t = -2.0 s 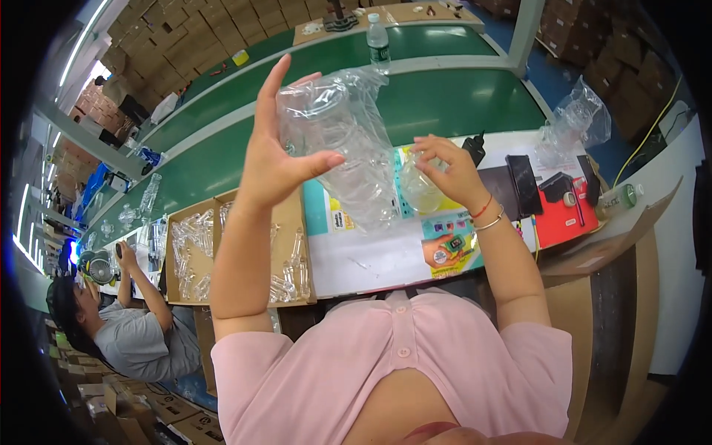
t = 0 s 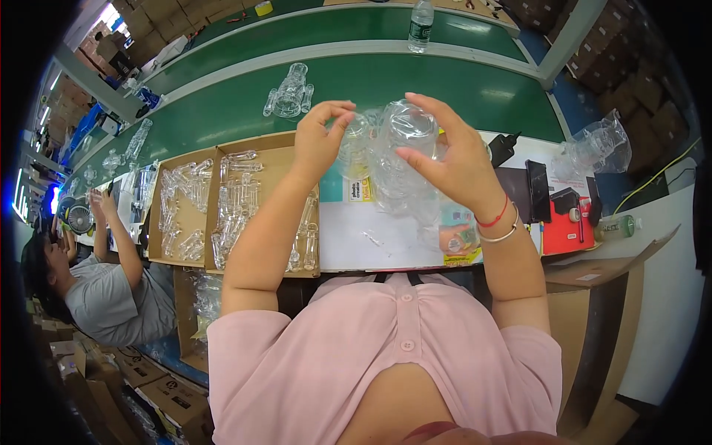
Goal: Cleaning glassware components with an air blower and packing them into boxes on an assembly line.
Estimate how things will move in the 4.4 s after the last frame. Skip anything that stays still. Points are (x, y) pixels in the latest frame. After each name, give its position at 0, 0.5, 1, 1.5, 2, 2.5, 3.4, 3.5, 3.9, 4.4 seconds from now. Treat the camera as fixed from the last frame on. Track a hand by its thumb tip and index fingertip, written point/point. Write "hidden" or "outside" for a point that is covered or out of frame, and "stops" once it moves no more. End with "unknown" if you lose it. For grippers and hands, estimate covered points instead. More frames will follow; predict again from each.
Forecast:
clear plastic jar-shaped body: hidden hidden hidden (413, 207) (404, 193) (415, 186) (407, 200) stops
clear plastic jar-shaped body: (405, 145) (411, 143) (418, 173) (420, 176) (449, 138) (514, 77) (432, 89) (414, 109) (421, 117) (420, 139)
clear plastic bag: (352, 145) (329, 197) (357, 228) (361, 247) (357, 253) (359, 252) (252, 184) (266, 178) (359, 308) (363, 322)
clear plastic bag: (405, 161) (406, 157) (421, 181) (424, 189) (448, 151) (498, 88) (422, 99) (407, 117) (417, 127) (415, 144)
left hand: (349, 115)/(349, 114) (357, 142)/(329, 84) (408, 207)/(421, 163) (409, 218)/(403, 154) (404, 227)/(392, 157) (408, 217)/(399, 176) (212, 180)/(203, 165) (230, 188)/(219, 158) (336, 377)/(358, 395) (347, 385)/(355, 420)
right hand: (408, 151)/(416, 102) (410, 138)/(433, 110) (452, 190)/(443, 111) (428, 209)/(421, 143) (457, 164)/(454, 94) (597, 87)/(601, 35) (442, 82)/(446, 46) (422, 103)/(426, 69) (425, 114)/(425, 82) (436, 125)/(439, 111)

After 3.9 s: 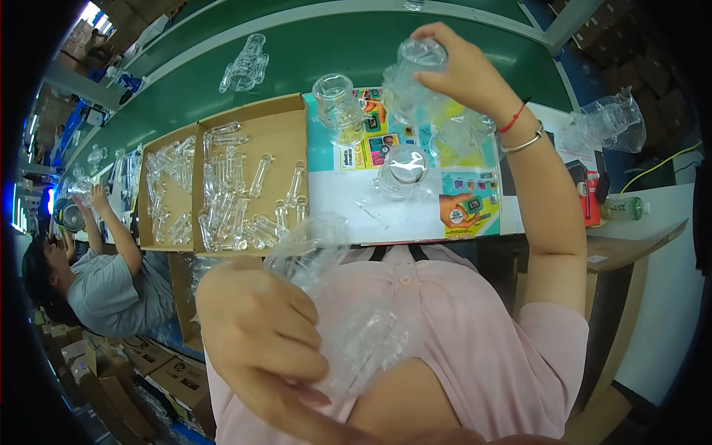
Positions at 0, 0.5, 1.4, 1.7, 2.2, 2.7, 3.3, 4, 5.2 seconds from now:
clear plastic jar-shaped body: (416, 78) (417, 101) stops
clear plastic bag: (345, 317) (350, 334) (338, 159) (128, 247) (238, 293) hidden hidden hidden hidden
clear plastic bag: (412, 89) (410, 109) (396, 141) (128, 247) (238, 293) hidden hidden hidden hidden
clear plastic bag: hidden hidden hidden hidden hidden hidden (136, 297) (391, 211) (451, 219)
left hand: (323, 394)/(346, 417) (335, 403)/(343, 444) (371, 285)/(355, 179) (130, 270)/(125, 264) (233, 284)/(222, 282) (260, 285)/(260, 282) (146, 285)/(138, 284) (355, 287)/(344, 234) (354, 35)/(384, 11)
right hand: (421, 75)/(420, 39) (434, 87)/(437, 72) (340, 311)/(324, 300) (376, 299)/(362, 282) (486, 204)/(482, 186) (503, 151)/(498, 130) (562, 137)/(557, 124) (466, 140)/(495, 103) (486, 124)/(451, 114)

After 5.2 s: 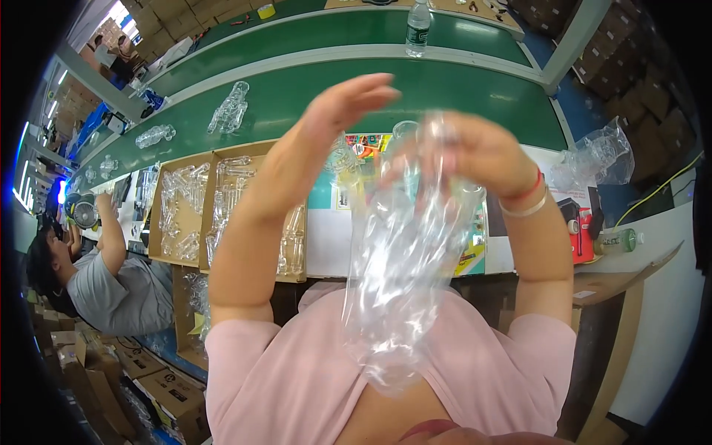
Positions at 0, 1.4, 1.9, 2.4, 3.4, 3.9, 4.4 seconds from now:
clear plastic jar-shaped body: (405, 136) (405, 136) (420, 161) (446, 133) (622, 133) (629, 133) (623, 137)
clear plastic bag: (403, 256) (419, 150) (416, 160) (416, 135) (619, 132) (629, 132) (624, 137)
left hand: (319, 111)/(359, 76) (381, 155)/(378, 155) (384, 184)/(384, 179) (388, 179)/(382, 165) (300, 213)/(313, 206) (313, 233)/(321, 224) (252, 222)/(244, 215)
right hand: (436, 175)/(410, 167) (427, 165)/(420, 159) (436, 160)/(429, 153) (443, 120)/(438, 87) (637, 119)/(644, 112) (671, 109)/(681, 114) unknown

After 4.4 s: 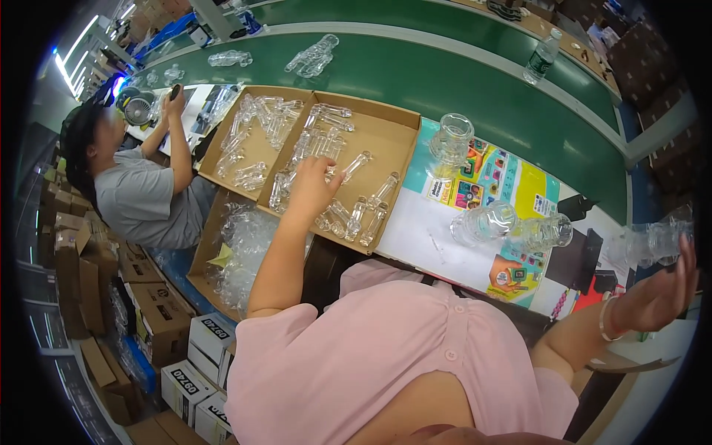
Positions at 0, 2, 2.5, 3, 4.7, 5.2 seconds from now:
black squeeze bottle with nozzle: (574, 207) (562, 225) (564, 226) (596, 255) (595, 273) (588, 288)
small clear plastic tube part: hidden hidden hidden (425, 192) (505, 242) (502, 241)
left hand: (335, 173)/(328, 164) (199, 160)/(196, 158) (240, 142)/(241, 138) (415, 201)/(397, 164) (483, 265)/(480, 239) (481, 266)/(479, 239)

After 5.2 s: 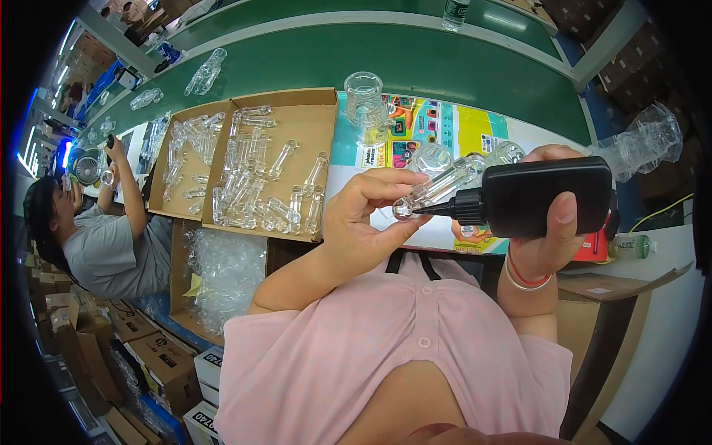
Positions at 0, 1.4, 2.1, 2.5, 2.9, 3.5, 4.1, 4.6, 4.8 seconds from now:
black squeeze bottle with nozzle: (536, 198) (525, 261) (514, 290) (524, 280) (538, 190) (570, 175) (566, 178) (574, 190) (570, 188)
small clear plastic tube part: (437, 187) (420, 193) (426, 234) (420, 222) (419, 222) (370, 178) (374, 157) (354, 166) (354, 166)
left hand: (422, 222)/(406, 191) (408, 216)/(407, 192) (414, 245)/(402, 192) (411, 237)/(397, 191) (409, 235)/(395, 191) (367, 165)/(364, 142) (368, 168)/(369, 154) (304, 159)/(296, 151) (310, 174)/(300, 168)
right hand: (569, 202)/(550, 146) (508, 293)/(555, 226) (499, 333)/(548, 287) (497, 317)/(558, 268) (578, 187)/(560, 132) (603, 195)/(569, 141) (593, 179)/(574, 166) (603, 195)/(582, 160) (600, 192)/(584, 162)

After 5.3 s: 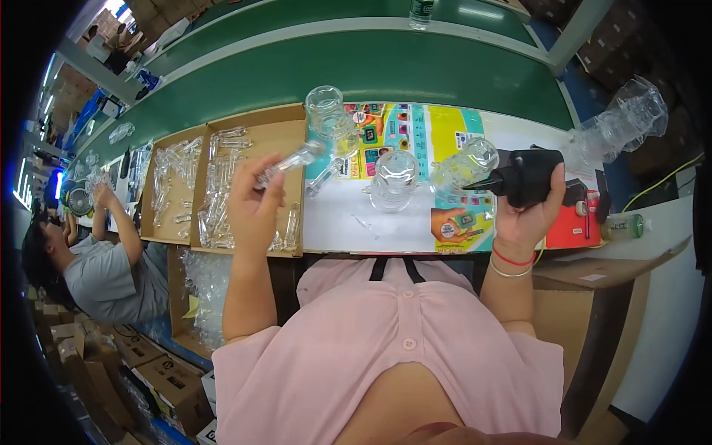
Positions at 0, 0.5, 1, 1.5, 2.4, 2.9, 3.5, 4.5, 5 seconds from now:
black squeeze bottle with nozzle: (527, 177) (534, 186) (517, 181) (506, 185) (498, 221) (490, 233) (486, 232) (457, 315) (469, 312)
small clear plastic tube part: (289, 164) (392, 222) (395, 204) (392, 205) (387, 202) (383, 200) (381, 200) (378, 219) (381, 247)
left hand: (283, 177)/(276, 158) (385, 233)/(385, 204) (385, 223)/(385, 189) (390, 229)/(385, 197) (391, 237)/(374, 198) (389, 237)/(369, 201) (377, 226)/(371, 201) (375, 233)/(375, 202) (387, 262)/(368, 219)
right hand: (564, 165)/(546, 163) (578, 184)/(551, 160) (577, 194)/(523, 146) (547, 184)/(517, 138) (543, 222)/(527, 152) (528, 241)/(528, 166) (522, 239)/(522, 168) (447, 351)/(511, 332) (462, 356)/(523, 321)

